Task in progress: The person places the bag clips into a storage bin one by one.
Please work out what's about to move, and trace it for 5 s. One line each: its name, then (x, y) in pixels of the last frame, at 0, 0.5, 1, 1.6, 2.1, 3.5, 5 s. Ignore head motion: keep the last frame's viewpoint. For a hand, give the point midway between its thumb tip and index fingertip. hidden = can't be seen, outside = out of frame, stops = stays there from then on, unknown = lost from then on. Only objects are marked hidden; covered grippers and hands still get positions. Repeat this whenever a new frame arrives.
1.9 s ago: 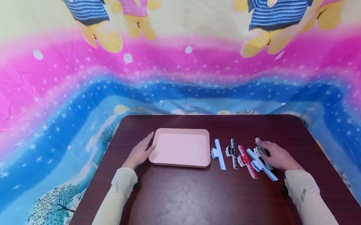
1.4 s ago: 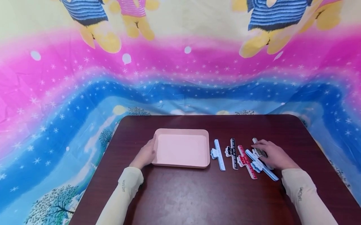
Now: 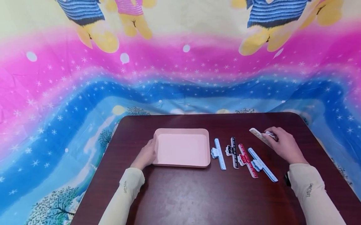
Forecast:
cream bag clip: (262, 137) (262, 134) (263, 135) (256, 134) (238, 133) (188, 135) (170, 146)
right hand: (267, 135) (268, 133) (270, 132) (263, 131) (245, 130) (192, 133) (175, 144)

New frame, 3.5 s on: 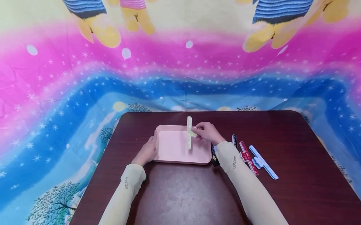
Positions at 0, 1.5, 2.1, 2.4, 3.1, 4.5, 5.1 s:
cream bag clip: (190, 133) (171, 143) (167, 144) stops
right hand: (194, 130) (177, 141) (172, 142) (171, 143) (170, 144) (243, 146) (259, 169)

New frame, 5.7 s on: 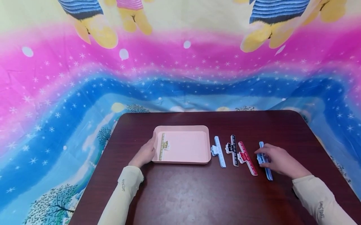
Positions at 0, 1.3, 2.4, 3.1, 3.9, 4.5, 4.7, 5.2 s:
light blue bag clip: (265, 161) (253, 139) (261, 134) (256, 133) (248, 134) (232, 132) (226, 132) (212, 131)
right hand: (260, 161) (264, 138) (267, 133) (264, 135) (255, 136) (238, 134) (232, 133) (217, 133)

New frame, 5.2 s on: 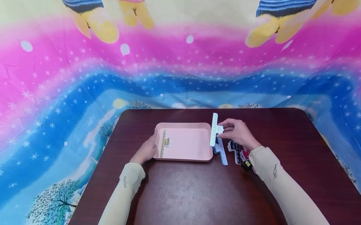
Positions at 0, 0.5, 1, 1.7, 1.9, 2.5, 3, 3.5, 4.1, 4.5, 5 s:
light blue bag clip: (214, 129) (201, 130) (186, 131) (174, 135) (173, 135) (174, 139) stops
right hand: (220, 131) (206, 131) (191, 133) (179, 136) (178, 137) (179, 141) (178, 142) (177, 143) (177, 142) (184, 136) (215, 136)

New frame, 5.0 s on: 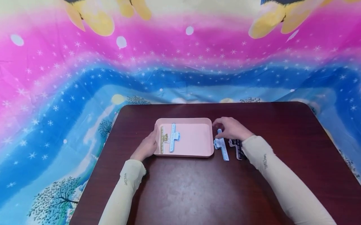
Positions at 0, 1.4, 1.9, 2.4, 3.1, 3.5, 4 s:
red bag clip: hidden (252, 152) (251, 146) (247, 142) (246, 137) (248, 134) (248, 130)
right hand: (216, 132) (247, 151) (250, 141) (249, 138) (248, 132) (252, 129) (252, 130)

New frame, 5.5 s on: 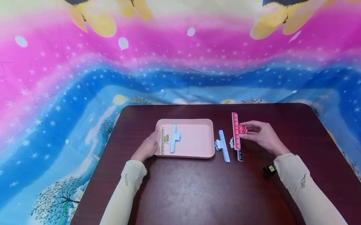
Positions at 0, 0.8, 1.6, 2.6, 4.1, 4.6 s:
red bag clip: (237, 131) (218, 129) (197, 127) (180, 128) (183, 138) (183, 138)
right hand: (242, 129) (223, 129) (201, 128) (184, 129) (188, 139) (188, 140)

